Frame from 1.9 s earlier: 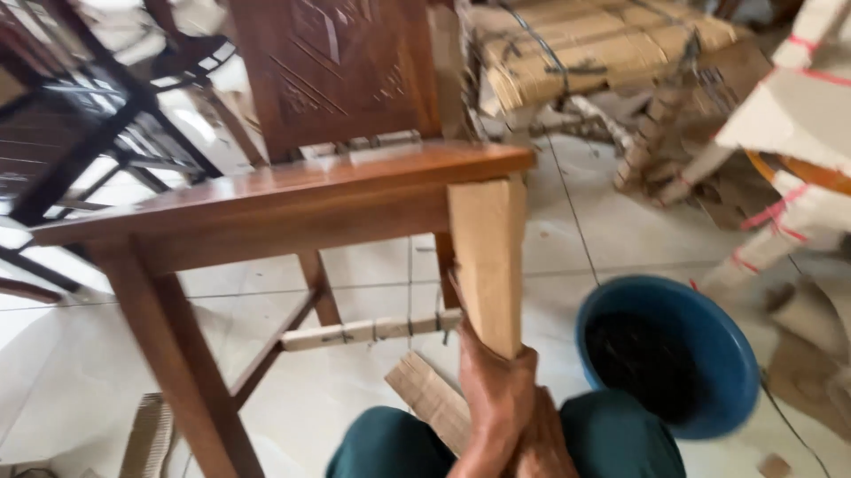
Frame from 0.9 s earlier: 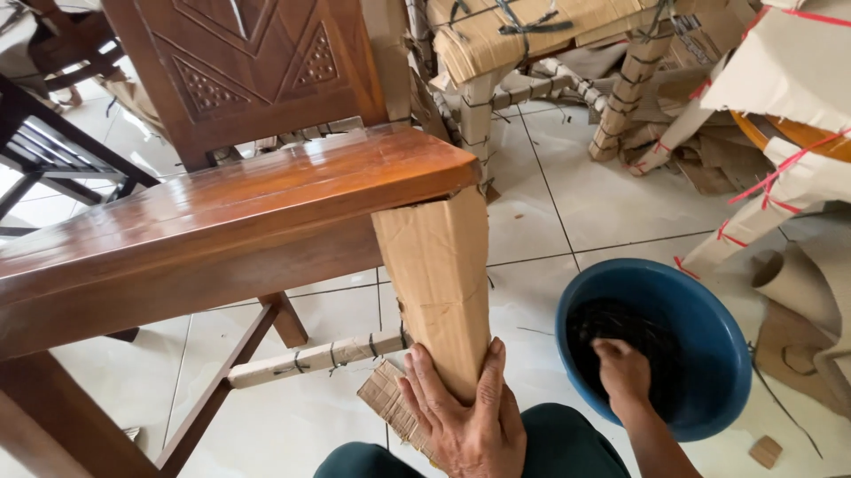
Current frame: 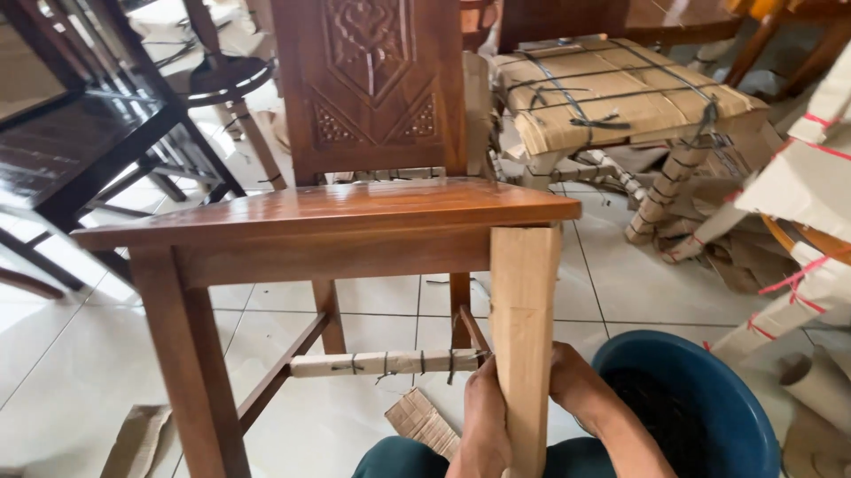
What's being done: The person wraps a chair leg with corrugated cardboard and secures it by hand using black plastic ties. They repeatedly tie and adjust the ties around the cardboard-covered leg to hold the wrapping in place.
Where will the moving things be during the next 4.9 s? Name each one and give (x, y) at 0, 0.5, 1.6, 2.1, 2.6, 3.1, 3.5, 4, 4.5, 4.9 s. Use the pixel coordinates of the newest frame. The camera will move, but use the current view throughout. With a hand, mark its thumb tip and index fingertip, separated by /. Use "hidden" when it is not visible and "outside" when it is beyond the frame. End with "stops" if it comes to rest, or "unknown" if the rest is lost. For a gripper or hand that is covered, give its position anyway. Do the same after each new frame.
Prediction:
black plastic tie: (631, 404) (557, 373) (528, 395) (537, 387) (545, 380) (540, 387) (537, 392) (543, 391) (530, 382) (522, 382)
left hand: (500, 358)/(515, 371) (465, 357)/(490, 368) (526, 393)/(522, 377) (546, 423)/(551, 386) (538, 403)/(551, 386) (534, 403)/(543, 386) (526, 393)/(539, 381) (524, 406)/(534, 386) (509, 392)/(516, 386) (509, 388)/(511, 368)
right hand: (529, 354)/(521, 367) (574, 343)/(576, 388) (518, 421)/(518, 426) (525, 428)/(519, 426) (576, 403)/(556, 376) (549, 385)/(537, 398) (546, 399)/(541, 413) (543, 396)/(539, 416) (549, 387)/(536, 356) (532, 380)/(528, 379)

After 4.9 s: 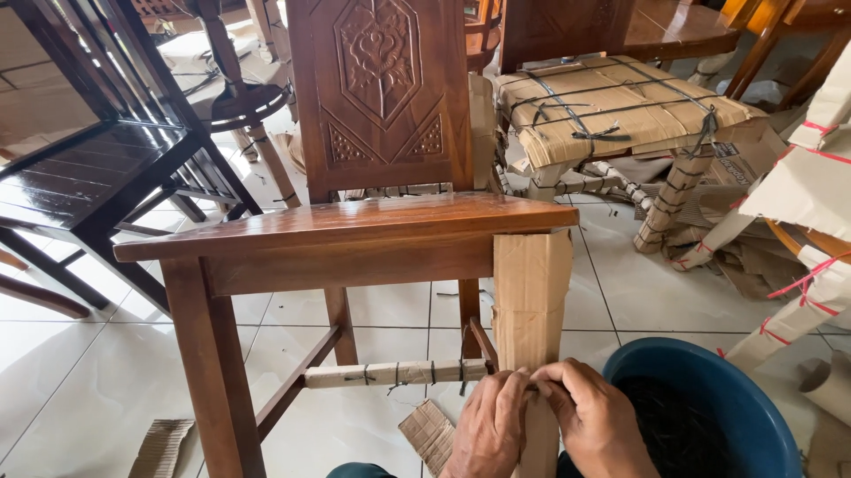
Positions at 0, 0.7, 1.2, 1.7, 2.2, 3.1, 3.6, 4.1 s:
black plastic tie: (533, 385) (538, 381) (547, 383) (538, 378) (536, 380) (548, 389) (547, 399) (547, 391)
left hand: (520, 390)/(521, 371) (519, 392)/(527, 372) (516, 395)/(532, 376) (526, 390)/(529, 372) (525, 391)/(524, 394) (524, 388)/(533, 387) (532, 397)/(529, 409) (525, 406)/(521, 403)
right hand: (543, 383)/(539, 383) (553, 385)/(544, 380) (552, 391)/(546, 373) (549, 383)/(554, 381) (549, 390)/(540, 371) (561, 393)/(556, 394) (554, 411)/(555, 411) (555, 401)/(559, 385)

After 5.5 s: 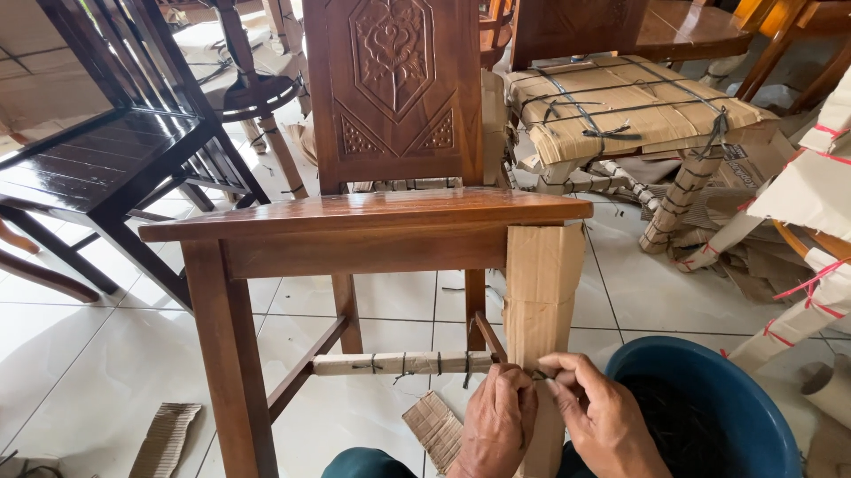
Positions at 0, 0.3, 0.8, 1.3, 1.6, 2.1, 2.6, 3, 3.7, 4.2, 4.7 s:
left hand: (529, 384)/(527, 389) (530, 386)/(528, 387) (530, 385)/(526, 388) (529, 388)/(526, 387) (529, 390)/(526, 387) (517, 386)/(517, 382) (516, 382)/(517, 393) (507, 369)/(511, 375) (511, 360)/(510, 384) (510, 360)/(509, 382) (500, 370)/(506, 377)
right hand: (551, 384)/(546, 369) (548, 385)/(532, 370) (547, 392)/(545, 369) (549, 385)/(534, 371) (547, 382)/(532, 372) (564, 378)/(574, 398) (518, 398)/(528, 429) (588, 374)/(574, 394) (577, 385)/(576, 410) (491, 411)/(501, 431) (583, 392)/(575, 420)

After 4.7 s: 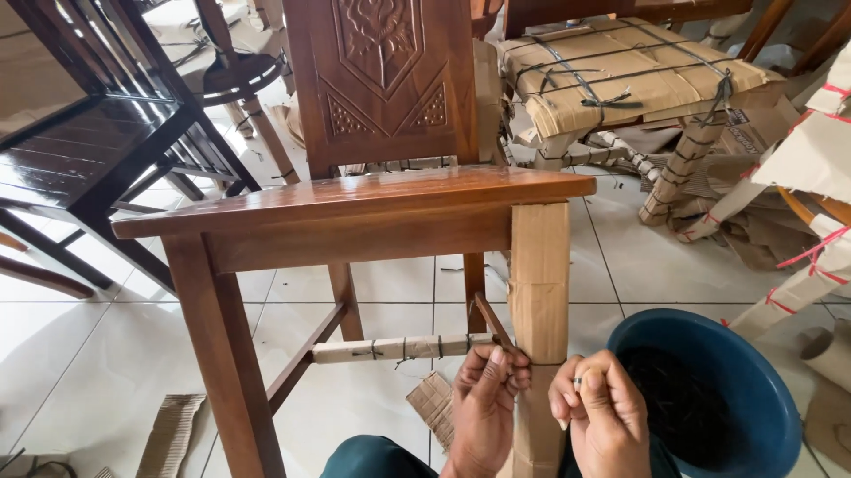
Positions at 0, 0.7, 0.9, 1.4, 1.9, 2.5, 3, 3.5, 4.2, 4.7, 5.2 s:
left hand: (502, 355)/(507, 361) (527, 361)/(529, 376) (531, 358)/(533, 374) (548, 367)/(546, 368) (552, 370)/(553, 374) (547, 366)/(546, 374) (541, 364)/(522, 340) (534, 374)/(520, 344) (534, 380)/(520, 353) (530, 381)/(527, 363) (529, 372)/(531, 373)
right hand: (588, 375)/(579, 403) (630, 351)/(625, 370) (607, 371)/(603, 406) (621, 379)/(609, 404) (572, 368)/(549, 339) (567, 369)/(566, 371) (557, 376)/(555, 362) (558, 368)/(552, 364) (554, 371)/(554, 362) (553, 374)/(545, 363) (550, 373)/(547, 371)

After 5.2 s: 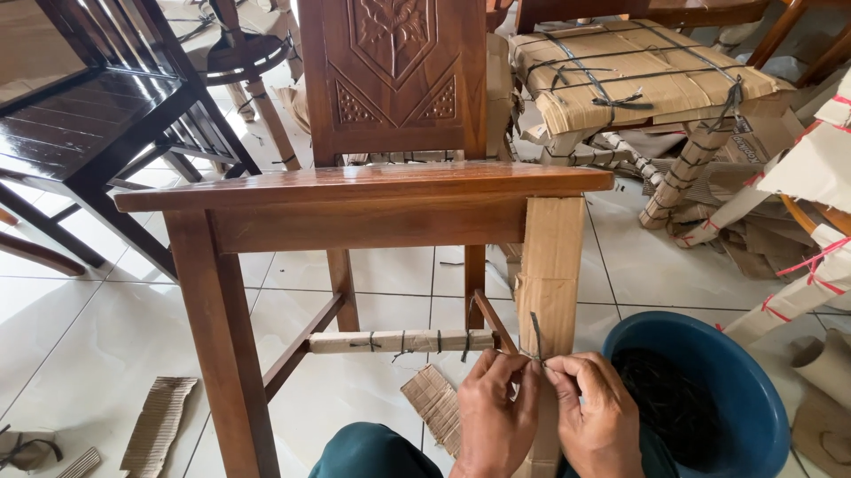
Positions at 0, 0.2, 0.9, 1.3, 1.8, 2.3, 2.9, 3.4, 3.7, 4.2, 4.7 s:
black plastic tie: (540, 355) (538, 355) (540, 358) (545, 356) (546, 356) (548, 356) (545, 357) (555, 357) stops
left hand: (533, 366)/(535, 367) (535, 369)/(540, 369) (518, 359)/(525, 359) (517, 357)/(520, 361) (517, 355)/(518, 343) (505, 358)/(512, 372) (532, 366)/(518, 362) (544, 365)/(543, 359) (547, 368)/(547, 359) (547, 380)/(543, 356) (559, 360)/(548, 351)
right hand: (554, 368)/(551, 366) (553, 367)/(551, 367) (564, 367)/(569, 369) (570, 364)/(576, 368) (573, 365)/(579, 369) (573, 365)/(578, 368) (571, 366)/(576, 369) (576, 371)/(575, 376) stops

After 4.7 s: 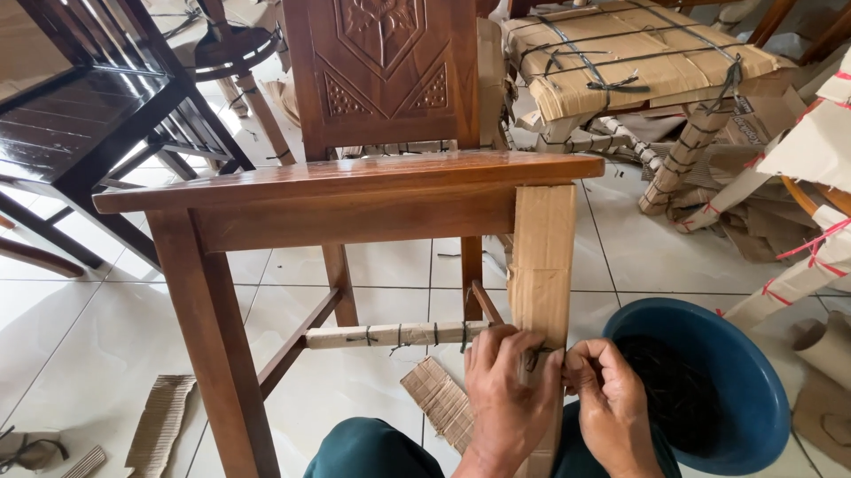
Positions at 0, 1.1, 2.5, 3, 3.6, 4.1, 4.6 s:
corrugated cardboard sleeve: (539, 313) (539, 313) (543, 312) (536, 313) (518, 321) (480, 340) (507, 329)
left hand: (550, 352)/(539, 343) (522, 360)/(519, 368) unknown
right hand: (572, 357)/(567, 367) (573, 355)/(567, 364) (518, 422)/(546, 395) (514, 444)/(540, 421) (547, 453)/(535, 423) (625, 360)/(624, 370) (727, 288)/(723, 293)

